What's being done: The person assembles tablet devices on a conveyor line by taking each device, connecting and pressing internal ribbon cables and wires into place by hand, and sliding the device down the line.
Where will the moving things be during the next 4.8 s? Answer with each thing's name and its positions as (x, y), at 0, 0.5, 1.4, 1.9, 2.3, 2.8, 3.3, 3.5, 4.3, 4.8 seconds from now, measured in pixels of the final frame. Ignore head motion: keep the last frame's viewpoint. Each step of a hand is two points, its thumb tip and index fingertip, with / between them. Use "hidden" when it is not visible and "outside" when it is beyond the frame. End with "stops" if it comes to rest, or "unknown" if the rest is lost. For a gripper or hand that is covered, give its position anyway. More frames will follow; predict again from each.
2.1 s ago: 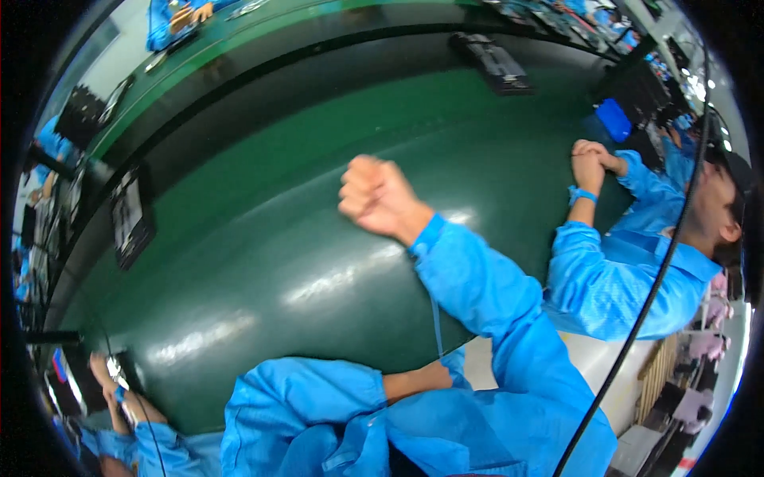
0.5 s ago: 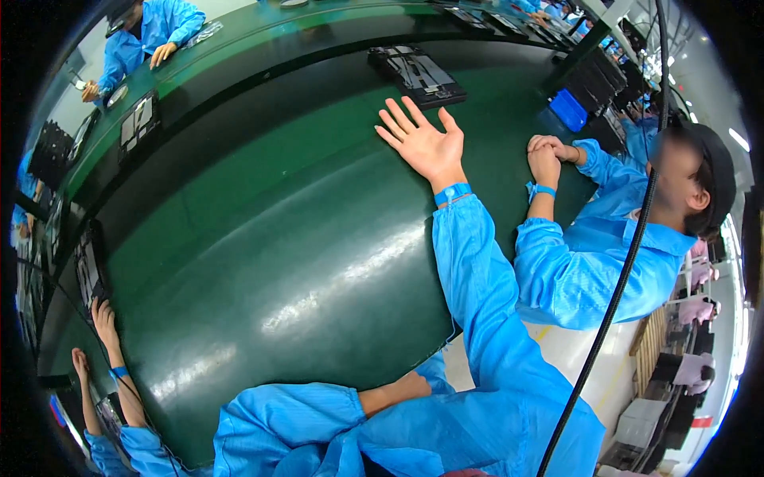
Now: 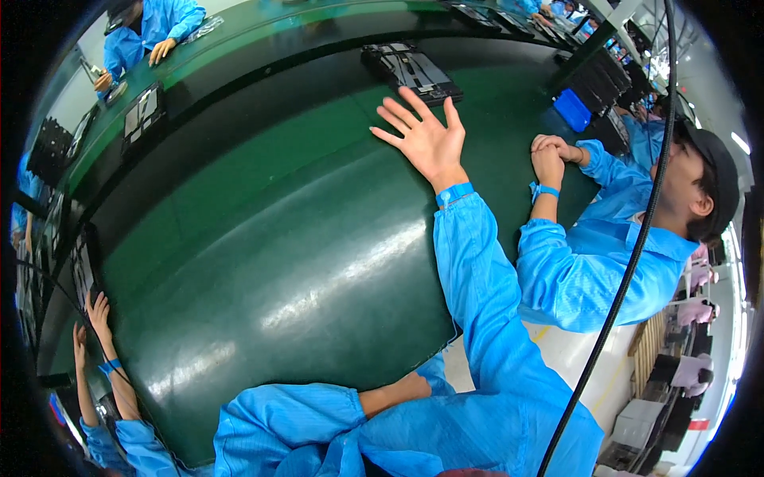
open black tablet with exposed ribbon cables: (413, 73) (413, 73) (413, 73) (413, 73) (413, 73) (413, 73) (413, 73) (413, 73) (336, 102) (371, 100)
left hand: (410, 391)/(405, 388) (410, 387)/(406, 384) (410, 390)/(405, 387) (404, 397)/(399, 393) (419, 402)/(412, 399) (450, 387)/(445, 386) (447, 382)/(441, 382) (425, 389)/(420, 387) (411, 385)/(404, 381) (405, 398)/(401, 393)
right hand: (450, 97)/(411, 101) (424, 100)/(420, 134) (429, 104)/(418, 110) (433, 105)/(419, 109) (441, 113)/(410, 101) (401, 123)/(382, 115) (400, 105)/(368, 109) (390, 104)/(369, 103) (359, 111)/(356, 91) (369, 107)/(355, 100)

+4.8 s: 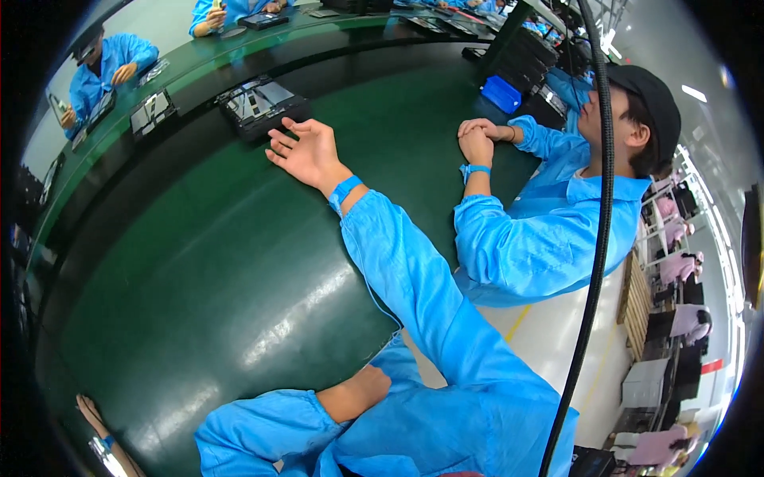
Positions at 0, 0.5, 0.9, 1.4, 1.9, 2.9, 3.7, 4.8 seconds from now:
open black tablet with exposed ribbon cables: (263, 105) (257, 112) (251, 138) (226, 227) (228, 225) (303, 332) (319, 346) (318, 349)
left hand: (381, 405)/(378, 401) (391, 403)/(391, 398) (357, 391)/(359, 385) (173, 299)/(174, 287) (193, 271)/(185, 260) (218, 318)/(202, 282) (250, 356)/(243, 290) (252, 353)/(244, 296)
right hand: (295, 125)/(283, 122) (289, 124)/(267, 118) (285, 159)/(251, 159) (279, 341)/(226, 345) (262, 203)/(248, 177) (259, 242)/(256, 231) (278, 297)/(273, 289) (270, 295)/(273, 291)

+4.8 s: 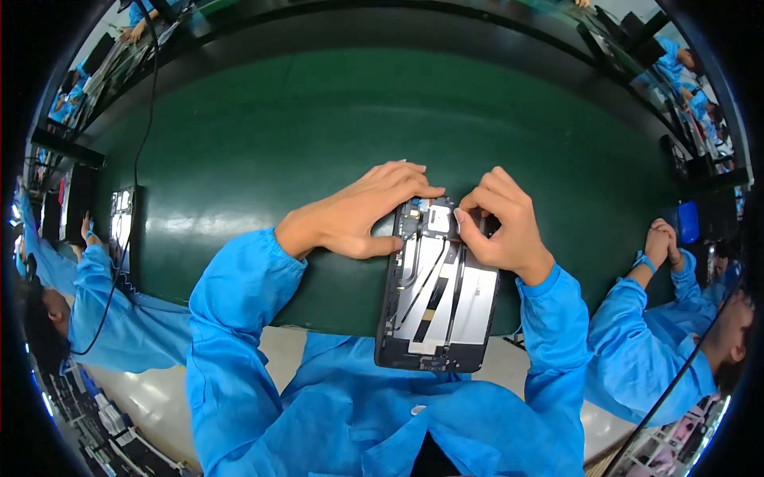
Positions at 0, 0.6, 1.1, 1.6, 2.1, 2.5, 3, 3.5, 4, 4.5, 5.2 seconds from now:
left hand: (393, 243)/(437, 192) (390, 242)/(438, 194) (390, 244)/(438, 192) (400, 232)/(436, 190) (402, 234)/(438, 191) (394, 239)/(435, 191) (397, 232)/(429, 207) (394, 262)/(403, 241) (392, 265)/(397, 237) (387, 243)/(394, 237) (383, 255)/(395, 238)
right hand: (464, 213)/(471, 212) (461, 220)/(469, 219) (463, 236)/(471, 233) (461, 248)/(469, 242) (462, 264)/(475, 259) (460, 265)/(471, 259) (462, 268)/(473, 260) (442, 266)/(454, 262) (450, 268)/(462, 263) (455, 265)/(462, 260) (464, 240)/(490, 249)

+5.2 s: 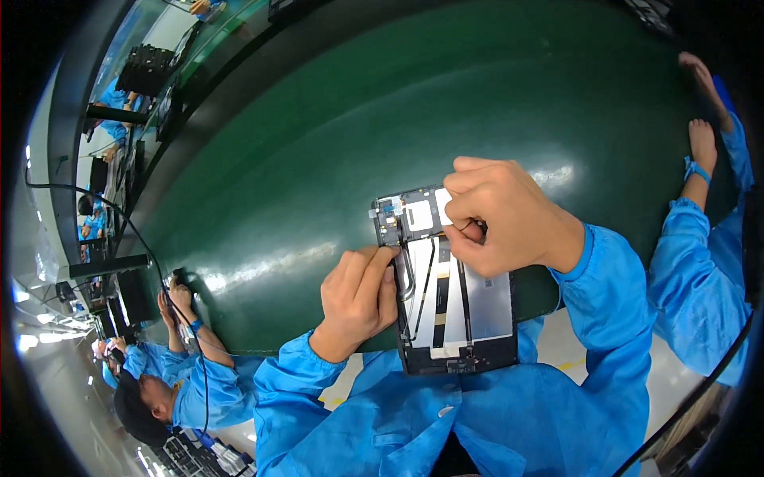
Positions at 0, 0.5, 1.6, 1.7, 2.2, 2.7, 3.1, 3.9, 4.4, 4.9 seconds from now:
left hand: (387, 268)/(391, 249) (387, 271)/(398, 248) (415, 282)/(444, 250) (418, 270)/(446, 243) (458, 267)/(483, 238) (450, 262)/(473, 238) (455, 263)/(480, 236) (451, 264)/(471, 237) stops
right hand: (461, 228)/(490, 230) (472, 222)/(504, 220) (513, 223)/(535, 221) (515, 223)/(537, 222) (515, 229)/(535, 226) (498, 218)/(518, 216) (483, 203)/(491, 199) (480, 215)/(478, 203) (487, 222)/(482, 208) (485, 219)/(480, 203)

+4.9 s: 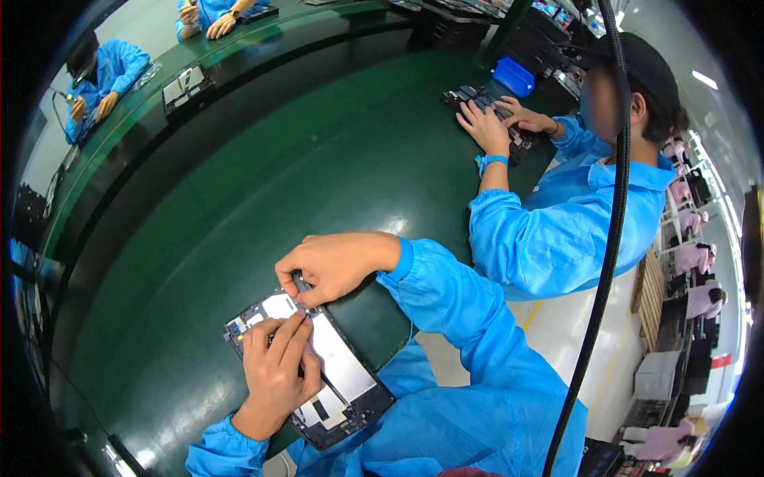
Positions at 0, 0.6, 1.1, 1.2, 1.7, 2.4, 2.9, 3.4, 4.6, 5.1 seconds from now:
right hand: (308, 304)/(300, 294) (316, 312)/(270, 280) (313, 314)/(273, 291) (313, 314)/(274, 291) (308, 318)/(270, 296) (321, 307)/(280, 286) stops

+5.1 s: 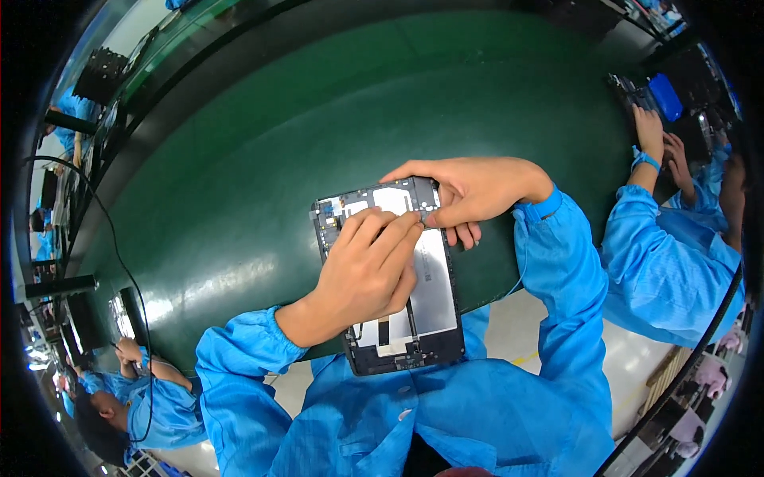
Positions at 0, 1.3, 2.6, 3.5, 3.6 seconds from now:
left hand: (398, 259)/(420, 225) (399, 258)/(422, 222) (346, 341)/(348, 330) stops
right hand: (430, 221)/(388, 185) (432, 219)/(389, 185) (384, 287)/(375, 283) (376, 297)/(373, 292) (376, 297)/(373, 292)

